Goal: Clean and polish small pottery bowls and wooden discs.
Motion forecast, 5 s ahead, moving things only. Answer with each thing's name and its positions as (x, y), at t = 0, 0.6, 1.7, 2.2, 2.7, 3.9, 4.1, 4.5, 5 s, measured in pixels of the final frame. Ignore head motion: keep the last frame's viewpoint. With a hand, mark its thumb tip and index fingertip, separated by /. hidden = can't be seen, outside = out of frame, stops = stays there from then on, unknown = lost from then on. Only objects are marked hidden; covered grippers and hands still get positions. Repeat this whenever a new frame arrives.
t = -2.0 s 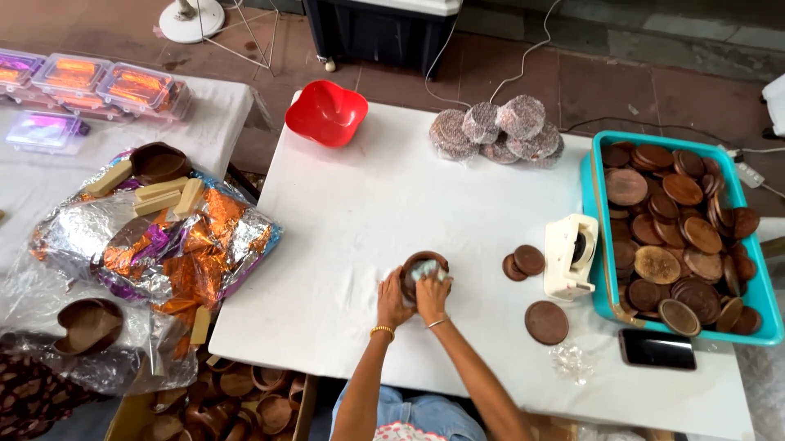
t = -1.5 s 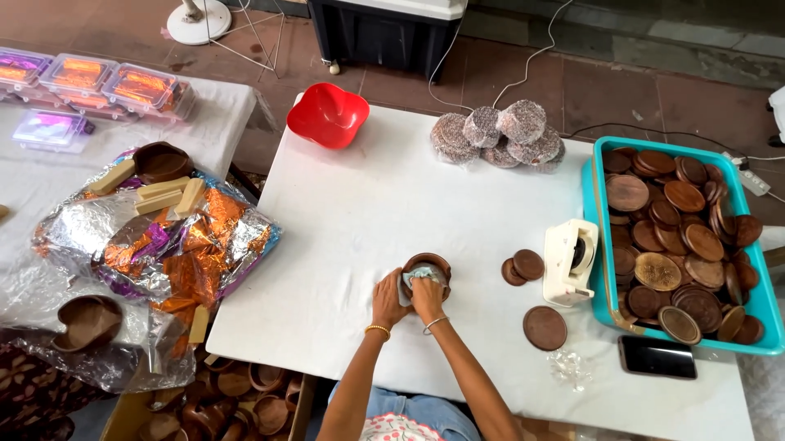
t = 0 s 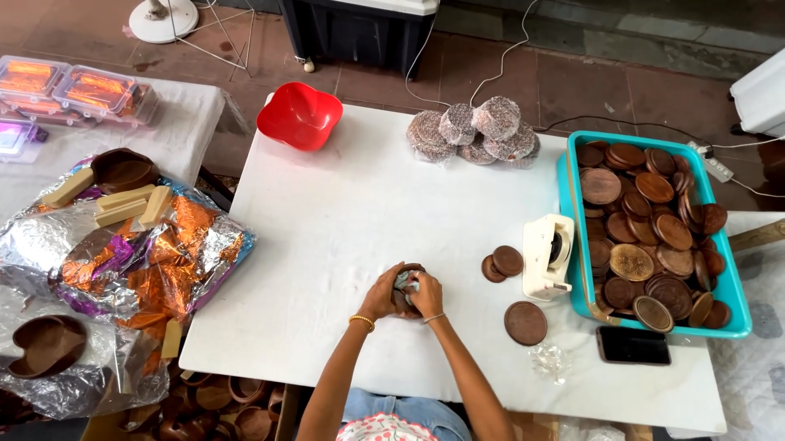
light blue patterned cloth: (407, 284) (404, 283) (402, 285) (397, 266) (404, 285) (401, 288) (402, 286) (405, 271) (415, 281)
left hand: (404, 314)/(403, 262) (408, 316)/(389, 263) (414, 311)/(392, 267) (403, 293)/(386, 269) (415, 308)/(388, 269) (414, 311)/(389, 267) (416, 311)/(390, 266) (415, 306)/(392, 265) (414, 314)/(392, 268)
right hand: (407, 289)/(408, 282) (404, 294)/(399, 284) (409, 299)/(399, 286) (381, 277)/(396, 256) (402, 303)/(401, 292) (406, 290)/(402, 287) (407, 294)/(400, 287) (398, 275)/(406, 265) (404, 296)/(407, 295)

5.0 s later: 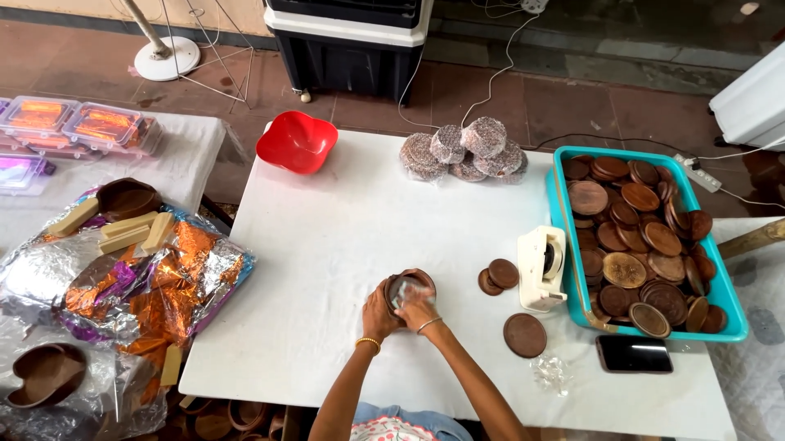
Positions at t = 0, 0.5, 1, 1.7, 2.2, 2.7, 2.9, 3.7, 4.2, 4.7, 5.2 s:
small brown wooden bowl: (411, 293) (412, 296) (411, 301) (412, 296) (416, 302) (423, 297) (420, 298) (422, 302) (425, 308) (429, 301) (430, 297)
light blue patterned cloth: (411, 292) (412, 290) (403, 303) (399, 288) (406, 300) (412, 293) (412, 298) (410, 301) (415, 310) (415, 297) (416, 300)
left hand: (411, 324)/(387, 280) (405, 312)/(387, 281) (404, 336)/(395, 279) (406, 321)/(390, 281) (401, 332)/(396, 290) (418, 330)/(395, 296) (407, 325)/(390, 273) (416, 327)/(393, 283) (408, 334)/(412, 281) (425, 331)/(402, 282) (414, 324)/(401, 285)
right hand: (401, 307)/(403, 306) (379, 297)/(398, 278) (403, 317)/(397, 308) (394, 291)/(401, 283) (416, 313)/(401, 303) (412, 293)/(416, 287) (419, 308)/(410, 302) (407, 304)/(408, 293) (409, 308)/(414, 298) (414, 297)/(419, 278) (411, 307)/(415, 288)

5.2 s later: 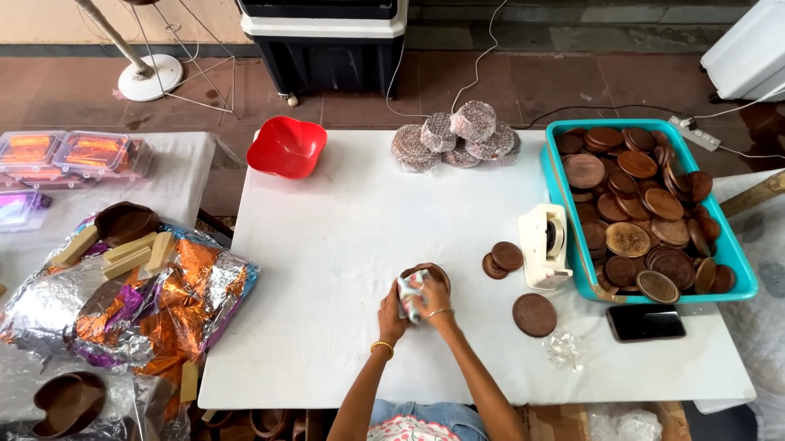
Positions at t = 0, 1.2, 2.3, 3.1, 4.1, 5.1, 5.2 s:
light blue patterned cloth: (412, 293) (400, 276) (410, 300) (409, 266) (406, 265) (430, 303) (428, 304)
right hand: (408, 300)/(410, 281) (390, 287)/(398, 265) (408, 311)/(406, 297) (408, 284)/(401, 274) (404, 276)/(404, 266) (429, 314)/(426, 302) (429, 314)/(428, 303)

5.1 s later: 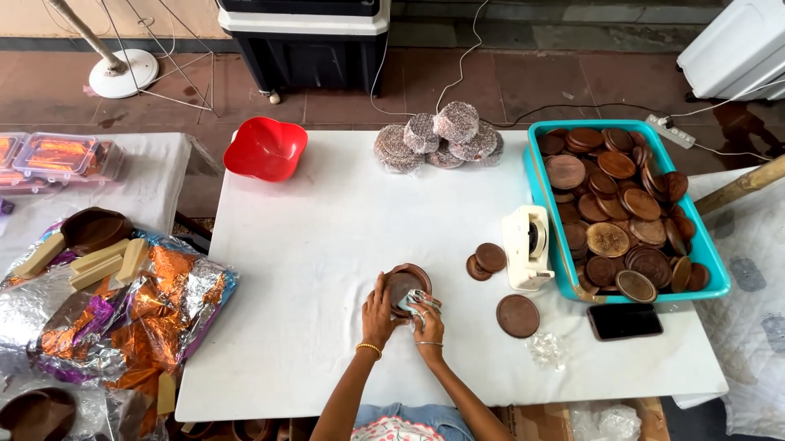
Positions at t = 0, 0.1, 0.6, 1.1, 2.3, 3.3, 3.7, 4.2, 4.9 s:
small brown wooden bowl: (406, 289) (407, 290) (405, 289) (404, 283) (410, 288) (408, 283) (396, 287) (407, 282) (397, 275)
light blue patterned cloth: (417, 304) (416, 305) (431, 291) (412, 262) (423, 267) (430, 301) (411, 273) (417, 288) (414, 266)
left hand: (409, 324)/(388, 283) (410, 322)/(389, 283) (409, 316)/(389, 278) (399, 297)/(375, 278) (419, 318)/(403, 299) (412, 314)/(396, 296) (387, 288)/(388, 277) (417, 299)/(413, 259) (394, 276)/(402, 248)
right hand: (416, 315)/(413, 302) (416, 314)/(415, 303) (430, 296)/(433, 283) (421, 275)/(412, 250) (427, 273)/(425, 258) (425, 295)/(438, 283) (422, 283)/(415, 273) (399, 306)/(401, 297) (416, 281)/(410, 273)

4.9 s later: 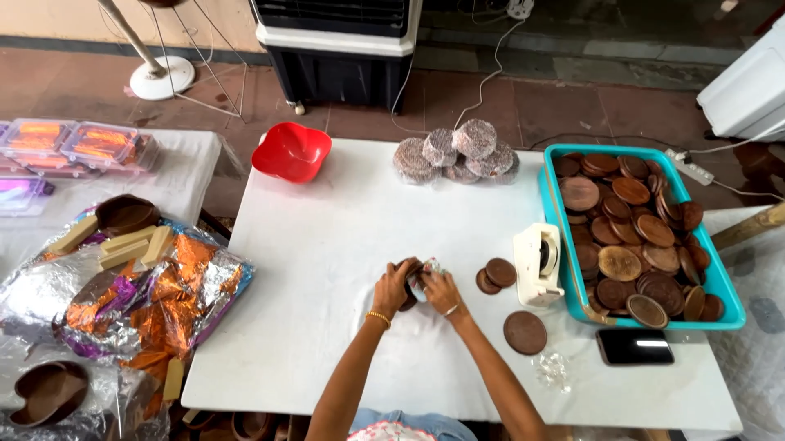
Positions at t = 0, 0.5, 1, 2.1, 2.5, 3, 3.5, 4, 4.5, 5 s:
light blue patterned cloth: (424, 278) (420, 285) (416, 298) (425, 281) (416, 316) (410, 296) (426, 280) (406, 300) (416, 301) (431, 291)
left hand: (404, 285)/(414, 259) (405, 287)/(412, 256) (405, 288)/(406, 255) (405, 292)/(413, 259) (407, 295)/(408, 262) (401, 287)/(406, 259) (399, 289)/(408, 261) (398, 289)/(398, 259) (400, 294)/(386, 274) (395, 300)/(393, 305)
right hand: (426, 293)/(420, 285) (404, 319)/(402, 300) (409, 315)/(404, 301) (425, 297)/(415, 290) (423, 317)/(408, 307) (404, 318)/(399, 302) (422, 303)/(411, 292) (412, 319)/(395, 303) (410, 316)/(407, 299) (434, 308)/(427, 287)

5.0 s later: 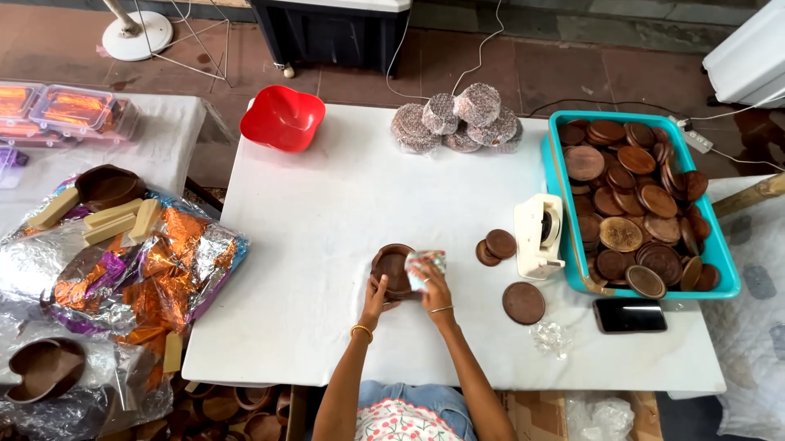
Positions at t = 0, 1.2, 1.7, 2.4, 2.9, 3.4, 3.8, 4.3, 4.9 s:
light blue patterned cloth: (423, 267) (426, 291) (422, 279) (417, 272) (401, 270) (395, 271) (401, 259) (392, 279) (405, 267)
left hand: (386, 275)/(384, 280) (400, 289)/(385, 273) (402, 292)/(382, 272) (396, 274)/(385, 274) (390, 257)/(380, 232) (383, 255)/(380, 228) (382, 251)/(384, 229) (384, 255)/(389, 231) (388, 258)/(395, 235)
right hand: (425, 285)/(419, 263) (434, 297)/(424, 278) (432, 291)/(421, 272) (419, 291)/(413, 272) (408, 285)/(395, 274) (389, 286)/(387, 270) (400, 281)/(391, 270) (397, 287)/(385, 273) (406, 281)/(397, 267)

